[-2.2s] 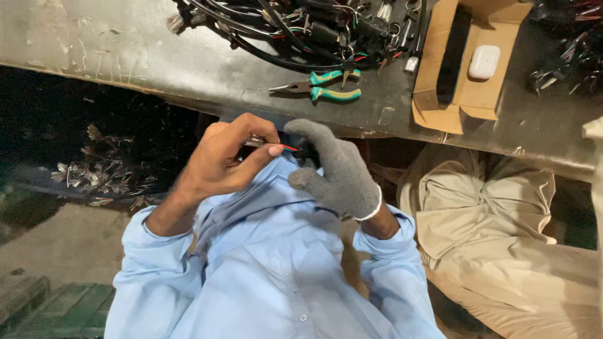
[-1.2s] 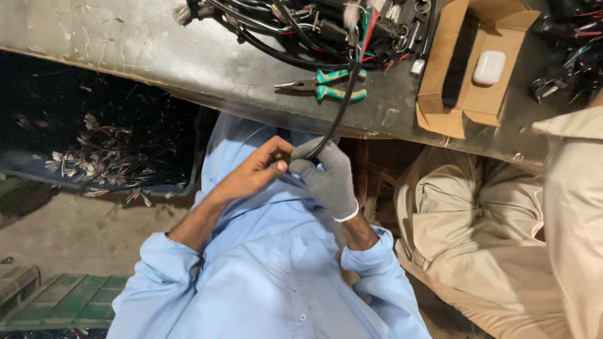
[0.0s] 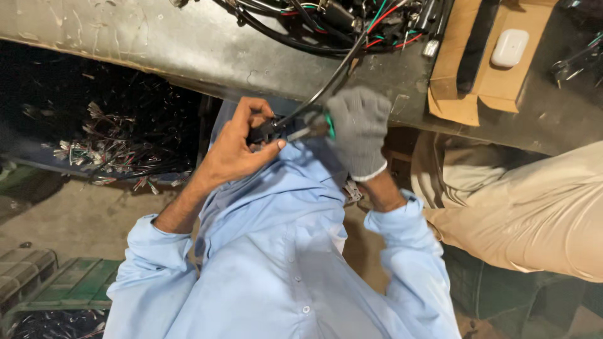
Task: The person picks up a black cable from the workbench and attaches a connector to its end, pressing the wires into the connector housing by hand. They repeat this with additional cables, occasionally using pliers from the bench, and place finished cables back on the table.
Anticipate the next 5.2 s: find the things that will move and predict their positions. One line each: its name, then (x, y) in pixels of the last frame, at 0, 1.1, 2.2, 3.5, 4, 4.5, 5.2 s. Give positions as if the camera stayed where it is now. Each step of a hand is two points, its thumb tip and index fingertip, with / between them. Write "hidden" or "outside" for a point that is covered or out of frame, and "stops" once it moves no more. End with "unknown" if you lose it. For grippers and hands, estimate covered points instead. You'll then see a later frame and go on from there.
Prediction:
needle-nose pliers with green and yellow handles: (323, 125) (302, 154) (310, 153) (326, 85) stops
black cable with connector and colored wires: (334, 77) (327, 98) (338, 113) (357, 50) stops
black cable with connector and colored wires: hidden hidden hidden hidden hidden (282, 112) (378, 103)
left hand: (282, 143)/(267, 109) (289, 152)/(277, 131) (289, 152)/(287, 137) (263, 78)/(264, 63) unknown
right hand: (321, 119)/(330, 103) (291, 166)/(304, 157) (291, 157)/(301, 146) (308, 100)/(332, 92) (448, 54)/(480, 41) unknown

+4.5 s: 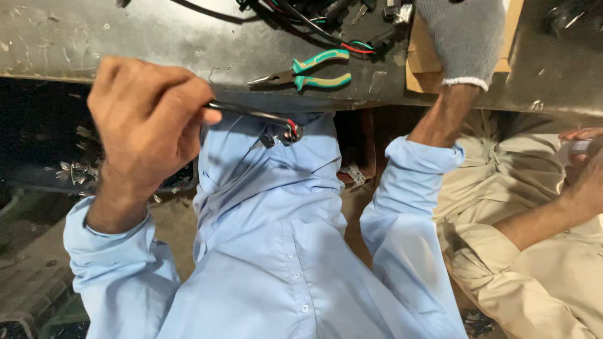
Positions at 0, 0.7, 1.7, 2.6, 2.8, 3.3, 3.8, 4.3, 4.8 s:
needle-nose pliers with green and yellow handles: (297, 75) (297, 75) (297, 75) (297, 75) (297, 75) (297, 75) (297, 75) (305, 108) (281, 136)
black cable with connector and colored wires: (243, 111) (353, 85) (260, 158) (327, 96) (345, 125) (350, 119) (332, 109) (297, 75) (314, 99)
left hand: (230, 106)/(207, 94) (282, 143)/(282, 113) (207, 157)/(183, 143) (279, 154)/(278, 137) (272, 149)/(268, 137) (276, 151)/(282, 138) (279, 147)/(283, 133) (260, 129)/(249, 100) (268, 153)/(260, 136)

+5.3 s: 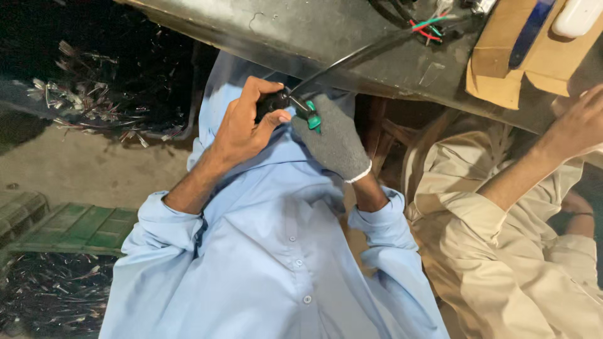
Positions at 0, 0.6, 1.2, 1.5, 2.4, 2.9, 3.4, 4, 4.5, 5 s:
needle-nose pliers with green and yellow handles: (309, 113) (301, 115) (305, 112) (309, 114) (348, 35) stops
black cable with connector and colored wires: (344, 59) (339, 63) (343, 67) (341, 63) outside hidden hidden hidden hidden hidden
black cable with connector and colored wires: hidden hidden hidden hidden hidden hidden outside (318, 106) (301, 46) (366, 66)
left hand: (288, 114)/(275, 90) (283, 101)/(274, 76) (285, 107)/(281, 93) (296, 111)/(283, 84) (237, 11)/outside unknown
right hand: (296, 124)/(306, 108) (286, 122)/(301, 110) (292, 116)/(302, 100) (294, 123)/(305, 104) (320, 48)/(356, 18) (337, 38)/outside (370, 8)/outside (326, 116)/(327, 104) (311, 112)/(319, 94) (297, 114)/(297, 102)

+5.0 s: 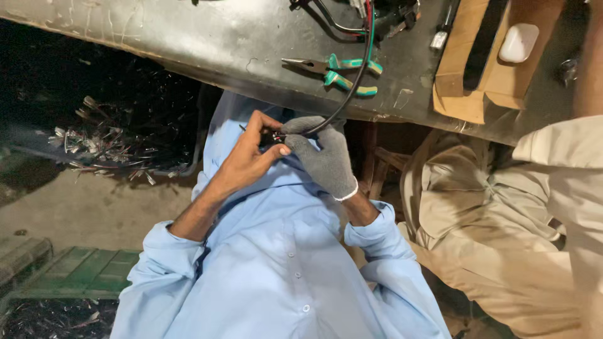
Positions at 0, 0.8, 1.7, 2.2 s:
needle-nose pliers with green and yellow handles: (329, 70) (329, 70) (329, 70) (330, 126)
black cable with connector and colored wires: (351, 96) (355, 98) (347, 97) (332, 89)
left hand: (284, 148)/(277, 130) (294, 149)/(298, 139) (296, 144)/(300, 132) (282, 145)/(275, 114)
right hand: (293, 139)/(292, 129) (305, 141)/(308, 135) (303, 136)/(307, 132) (312, 115)/(336, 108)

